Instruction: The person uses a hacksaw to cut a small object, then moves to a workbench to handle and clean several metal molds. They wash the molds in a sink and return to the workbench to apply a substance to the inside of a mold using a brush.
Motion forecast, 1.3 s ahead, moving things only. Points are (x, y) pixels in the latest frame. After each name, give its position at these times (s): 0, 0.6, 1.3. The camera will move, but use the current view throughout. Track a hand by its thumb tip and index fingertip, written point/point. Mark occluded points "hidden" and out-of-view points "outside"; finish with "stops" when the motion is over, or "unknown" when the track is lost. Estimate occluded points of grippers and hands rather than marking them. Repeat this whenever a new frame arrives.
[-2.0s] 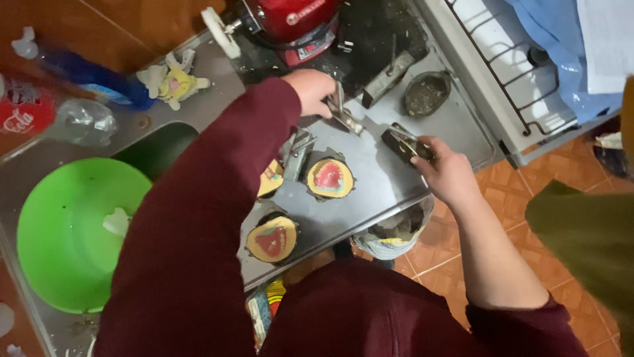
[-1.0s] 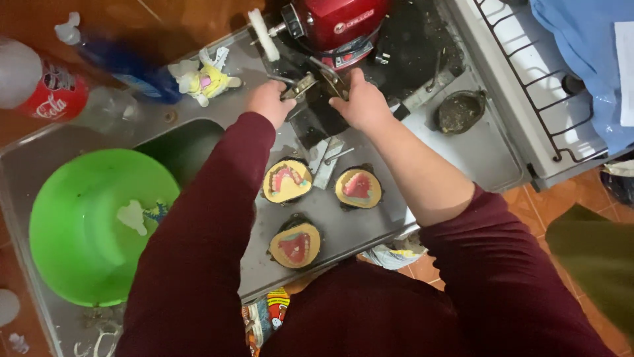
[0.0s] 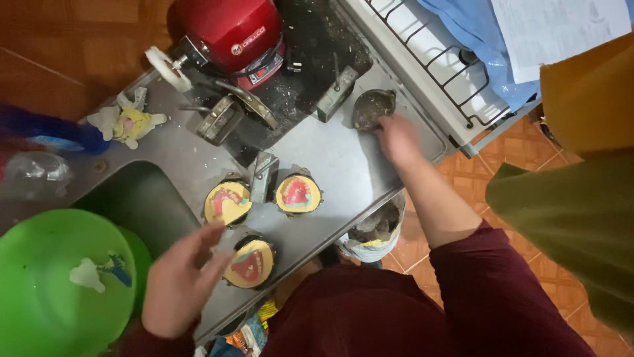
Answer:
left hand: (230, 255)/(217, 223) (205, 310)/(190, 296) outside
right hand: (378, 134)/(380, 127) (290, 150)/(290, 145) (142, 290)/(164, 265)

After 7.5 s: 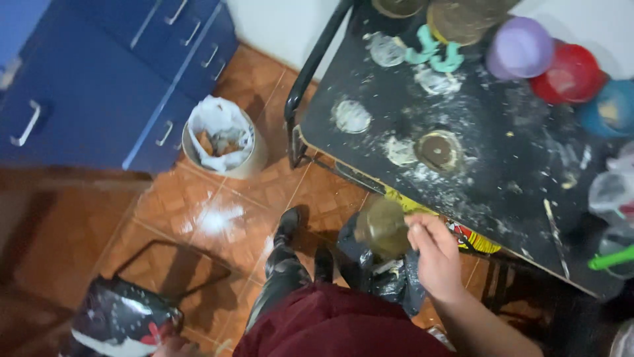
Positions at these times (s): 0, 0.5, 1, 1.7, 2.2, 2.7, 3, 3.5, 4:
metal flask clamp with screw handle: (398, 226) (346, 157) hidden hidden hidden hidden hidden (340, 151) (333, 139)
round brass flask section with lid: (381, 226) (334, 164) (328, 166) (320, 169) (323, 169) (325, 170) (326, 170) (363, 185) (401, 201)
left hand: (203, 332)/(200, 319) (335, 205)/(328, 142) (332, 162)/(340, 133) (323, 168)/(330, 143) (320, 162)/(326, 142) (320, 163)/(328, 143) (324, 165)/(330, 152) (334, 161)/(342, 137) (331, 148)/(332, 140)
right hand: (412, 230)/(404, 222) (350, 181)/(360, 152) (312, 135)/(343, 149) (323, 141)/(324, 137) (287, 142)/(307, 148) (293, 145)/(305, 149) (304, 138)/(320, 141) (327, 178)/(372, 140) (392, 226)/(433, 189)

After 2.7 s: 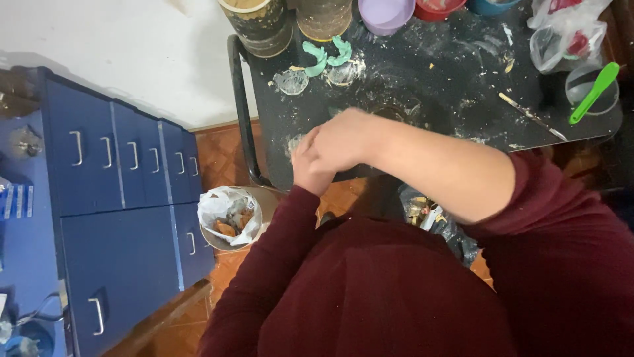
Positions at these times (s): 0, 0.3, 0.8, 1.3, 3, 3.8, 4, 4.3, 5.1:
metal flask clamp with screw handle: hidden hidden (347, 135) (337, 132) hidden outside outside outside outside
round brass flask section with lid: (346, 159) (347, 159) (386, 147) (428, 135) (504, 61) stops
left hand: (338, 156)/(332, 137) (342, 156)/(338, 143) (347, 146)/(339, 124) (337, 139)/(333, 133) unknown
right hand: (309, 163)/(319, 157) (313, 151)/(326, 142) (352, 163)/(363, 107) (433, 160)/(442, 106) outside outside outside outside outside

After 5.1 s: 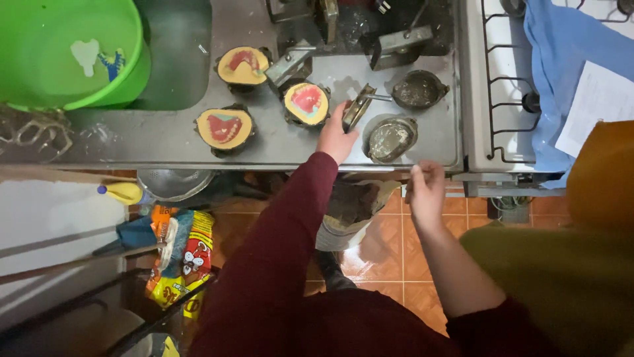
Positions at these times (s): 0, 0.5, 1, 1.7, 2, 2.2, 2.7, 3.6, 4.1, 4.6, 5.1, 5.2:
left hand: (358, 129)/(346, 100) (346, 143)/(326, 113) outside outside outside outside outside outside outside outside outside outside
right hand: (415, 167)/(420, 165) (388, 174)/(391, 171) (284, 221)/(278, 223) outside outside outside outside outside outside outside outside outside

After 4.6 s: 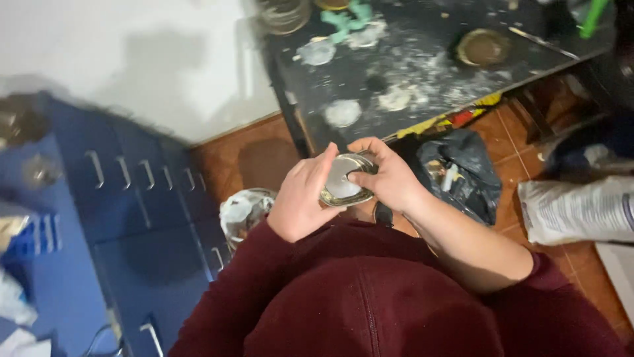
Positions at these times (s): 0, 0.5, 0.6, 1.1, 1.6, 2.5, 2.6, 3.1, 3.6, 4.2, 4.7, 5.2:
round brass flask section with lid: (347, 179) (527, 94) (509, 75) (479, 20) outside stops
round brass flask section with lid: (482, 48) (482, 48) (482, 48) (524, 39) (592, 98) (608, 132) (618, 118) (602, 124) (603, 118) (605, 115) (561, 118) (520, 58)
left hand: (343, 209)/(332, 143) (452, 152)/(454, 102) (441, 136)/(441, 89) (428, 70)/(429, 22) (548, 132)/(583, 67) (553, 128)/(602, 94) (553, 131)/(609, 96) (564, 147)/outside (568, 146)/(631, 85) (575, 143)/(629, 88) (537, 140)/(588, 91) (500, 86)/(511, 33)
right hand: (352, 179)/(350, 152) (464, 108)/(470, 85) (481, 73)/(505, 35) (524, 73)/(545, 8) (590, 128)/outside (609, 144)/(627, 131) (606, 137)/(630, 124) (573, 132)/(582, 107) (571, 126)/(575, 97) (566, 128)/(564, 98) (527, 126)/(537, 92) (526, 101)/(549, 63)

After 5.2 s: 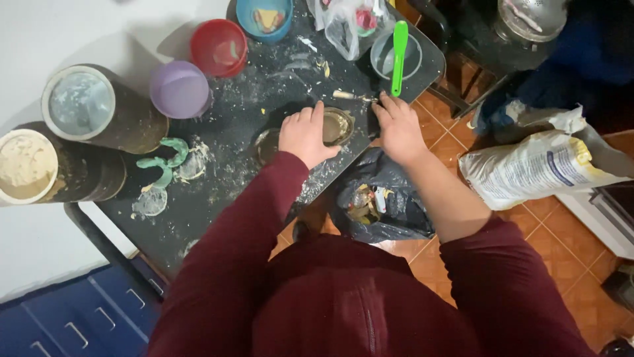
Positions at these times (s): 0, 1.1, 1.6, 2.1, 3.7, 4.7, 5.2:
round brass flask section with lid: (333, 126) (259, 125) hidden hidden hidden hidden hidden
left hand: (337, 150)/(318, 102) (196, 299)/(202, 294) outside outside outside outside outside
right hand: (374, 144)/(372, 107) (245, 192)/(247, 195) outside outside outside outside outside

